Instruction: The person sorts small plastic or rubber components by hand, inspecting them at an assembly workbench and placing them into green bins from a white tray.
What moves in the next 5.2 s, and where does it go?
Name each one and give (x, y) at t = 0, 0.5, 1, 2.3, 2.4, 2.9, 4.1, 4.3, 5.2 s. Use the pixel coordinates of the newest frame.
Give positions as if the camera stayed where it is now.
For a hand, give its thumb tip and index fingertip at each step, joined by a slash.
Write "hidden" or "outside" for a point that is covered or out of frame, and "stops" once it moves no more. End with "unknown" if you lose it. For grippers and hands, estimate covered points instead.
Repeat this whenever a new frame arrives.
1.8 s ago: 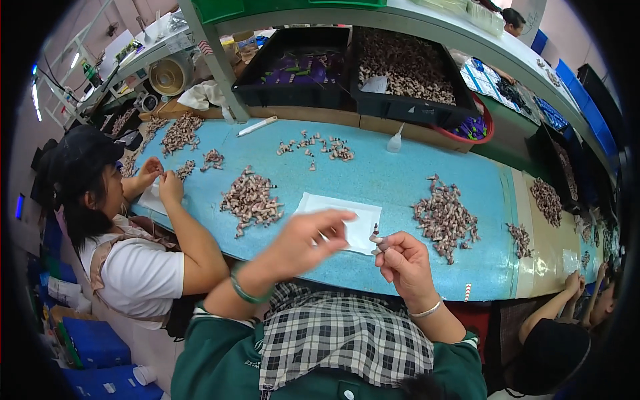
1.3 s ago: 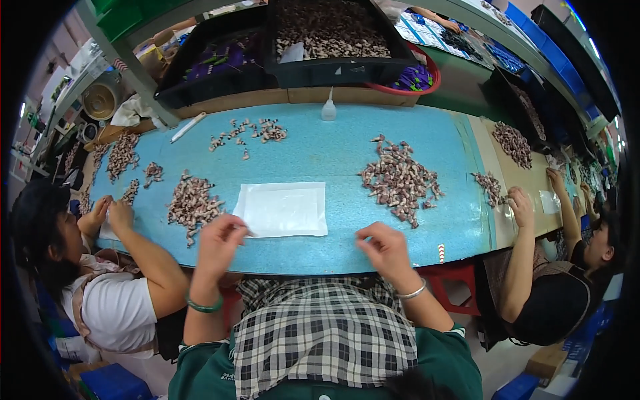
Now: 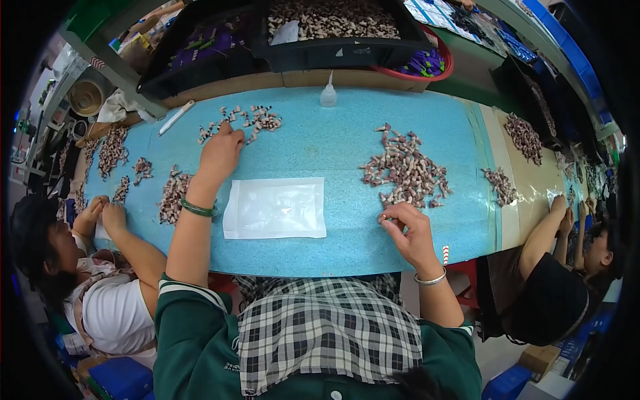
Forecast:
small cream part with dark stripes: hidden hidden hidden (281, 215) (265, 226) (241, 237) (275, 250) (278, 252) (287, 258)
small purple and cream figurine part: (385, 218) (380, 224) (381, 231) (352, 229) (328, 223) (297, 208) (296, 244) (296, 247) (306, 255)
left hand: (237, 146)/(241, 139) (240, 149)/(245, 134) (254, 143)/(258, 131) (277, 215)/(289, 207) (264, 228)/(273, 223) (240, 240)/(242, 236) (273, 253)/(276, 248) (275, 256)/(279, 250) (288, 260)/(290, 257)
right hand: (384, 222)/(384, 219) (391, 228)/(392, 217) (384, 235)/(385, 229) (352, 233)/(350, 228) (330, 228)/(327, 222) (301, 211)/(301, 208) (294, 251)/(291, 244) (295, 254)/(292, 246) (306, 261)/(304, 254)

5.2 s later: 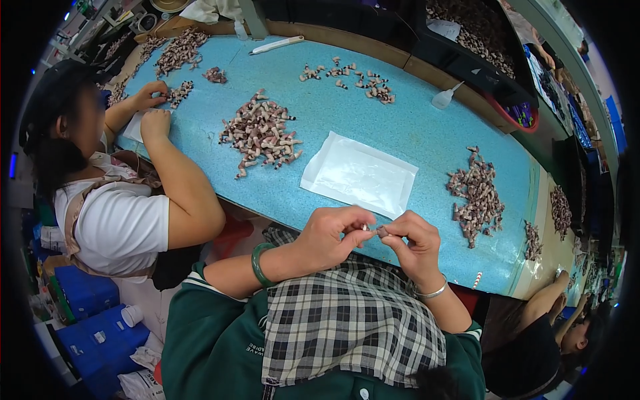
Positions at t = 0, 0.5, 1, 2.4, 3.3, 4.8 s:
small cream part with dark stripes: (367, 229) (368, 242) (369, 247) hidden hidden hidden
small purple and cream figurine part: (382, 232) (382, 246) (381, 250) hidden hidden hidden
small cream part with dark stripes: hidden hidden hidden hidden (357, 159) (349, 208)
small purple and cream figurine part: hidden hidden hidden (446, 212) (424, 216) (373, 209)
left hand: (368, 231)/(370, 229) (374, 249)/(360, 250) (371, 254)/(357, 253) (307, 79)/(308, 73) (353, 156)/(354, 148) (345, 209)/(349, 205)
right hand: (381, 238)/(384, 230) (380, 251)/(383, 243) (378, 255)/(383, 249) (449, 218)/(454, 212) (421, 221)/(423, 212) (372, 214)/(371, 206)

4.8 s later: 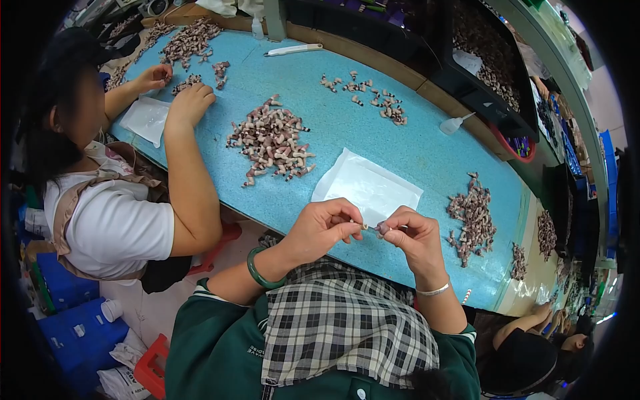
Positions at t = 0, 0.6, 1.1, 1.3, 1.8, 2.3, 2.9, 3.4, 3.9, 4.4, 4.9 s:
small cream part with dark stripes: (360, 226) (369, 244) (374, 249) (380, 246) (372, 262) (371, 267) (376, 262) (379, 260) (374, 264) (374, 271) (383, 281)
small purple and cream figurine part: (383, 229) (384, 246) (383, 251) (392, 251) (382, 266) (381, 272) (385, 270) (386, 268) (380, 276) (383, 280) (392, 285)
left hand: (355, 227)/(360, 223) (364, 243)/(366, 241) (371, 249)/(372, 246) (379, 250)/(378, 247) (375, 270)/(358, 269) (373, 275)/(357, 273) (380, 270)/(360, 279) (380, 249)/(366, 274) (378, 261)/(361, 283) (379, 280)/(360, 289) (382, 289)/(371, 284)
right hand: (382, 234)/(382, 227) (382, 253)/(387, 245) (382, 256)/(385, 250) (388, 257)/(390, 250) (380, 271)/(385, 265) (379, 277)/(384, 272) (385, 275)/(386, 270) (392, 266)/(386, 271) (384, 273)/(385, 283) (381, 286)/(383, 289) (386, 291)/(390, 285)

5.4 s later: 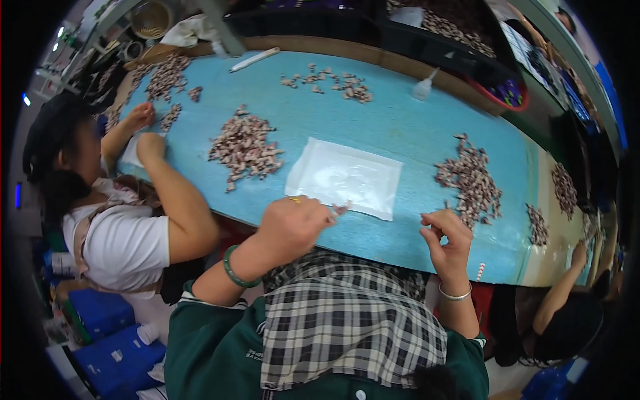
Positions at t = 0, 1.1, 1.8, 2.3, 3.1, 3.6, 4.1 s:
small cream part with dark stripes: (331, 215) (355, 266) (357, 267) (367, 261) hidden hidden hidden
small purple and cream figurine part: (342, 209) (364, 268) (366, 269) (376, 260) hidden hidden hidden
small purple and cream figurine part: hidden hidden hidden hidden (440, 206) (429, 198) (422, 204)
left hand: (325, 219)/(320, 220) (356, 275)/(340, 276) (360, 275)/(341, 276) (367, 272)/(352, 267) (214, 144)/(225, 143) (287, 88)/(293, 80) (289, 86)/(294, 75)
right hand: (421, 230)/(422, 217) (364, 273)/(367, 270) (365, 275)/(370, 271) (373, 266)/(372, 261) (445, 211)/(447, 202) (428, 201)/(432, 198) (418, 210)/(421, 201)

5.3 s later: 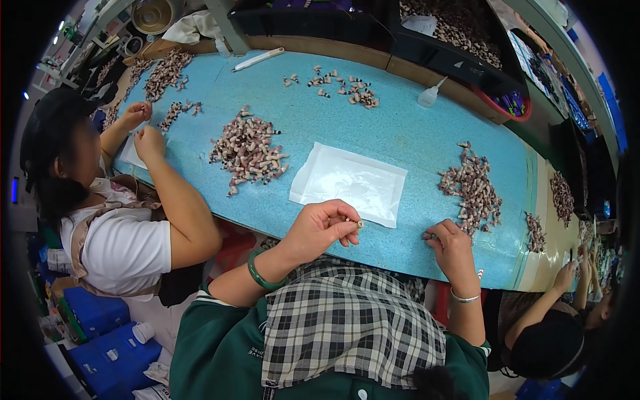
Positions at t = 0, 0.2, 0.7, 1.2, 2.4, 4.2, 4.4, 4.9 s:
small cream part with dark stripes: (356, 223) (340, 218) (317, 219) (316, 218) (342, 236) (362, 265) (362, 264) (344, 216)
small purple and cream figurine part: (428, 236) (407, 220) (370, 189) (361, 187) (359, 238) (371, 270) (372, 269) (359, 221)
left hand: (353, 225)/(357, 223) (336, 220)/(340, 217) (312, 223)/(317, 217) (313, 222)/(317, 219) (339, 237)/(344, 236) (363, 274)/(347, 276) (365, 272)/(348, 275) (343, 222)/(336, 235)
right hand: (431, 241)/(431, 234) (408, 226)/(409, 218) (374, 192)/(379, 190) (365, 193)/(368, 190) (361, 243)/(360, 237) (371, 275)/(375, 271) (372, 274)/(375, 269) (391, 234)/(394, 225)

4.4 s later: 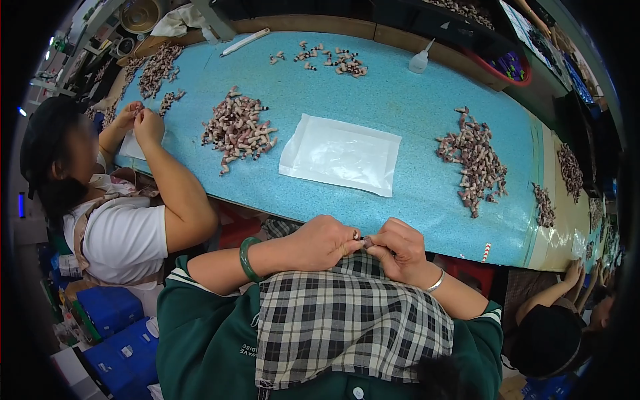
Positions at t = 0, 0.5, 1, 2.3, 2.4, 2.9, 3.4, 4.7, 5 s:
small cream part with dark stripes: (358, 237) (335, 187) hidden hidden hidden hidden hidden hidden hidden
small purple and cream figurine part: (368, 242) (351, 191) hidden hidden hidden hidden hidden hidden hidden
small cream part with dark stripes: hidden hidden hidden (328, 89) (332, 115) (319, 174) (324, 183) (324, 190) (333, 199)
small purple and cream figurine part: hidden hidden hidden (429, 183) (432, 189) (426, 190) (421, 187) (347, 188) (352, 199)
left hand: (361, 246)/(344, 250) (334, 192)/(329, 207) (244, 96)/(255, 91) (328, 96)/(331, 89) (331, 119)/(336, 111) (321, 180)/(329, 170) (325, 188)/(326, 182) (319, 194)/(326, 189) (329, 202)/(337, 197)
right hand: (369, 248)/(371, 243) (387, 204)/(390, 194) (453, 165)/(455, 161) (435, 183)/(431, 176) (435, 188)/(430, 184) (425, 200)/(431, 190) (423, 192)/(422, 183) (348, 190)/(346, 186) (352, 205)/(352, 197)

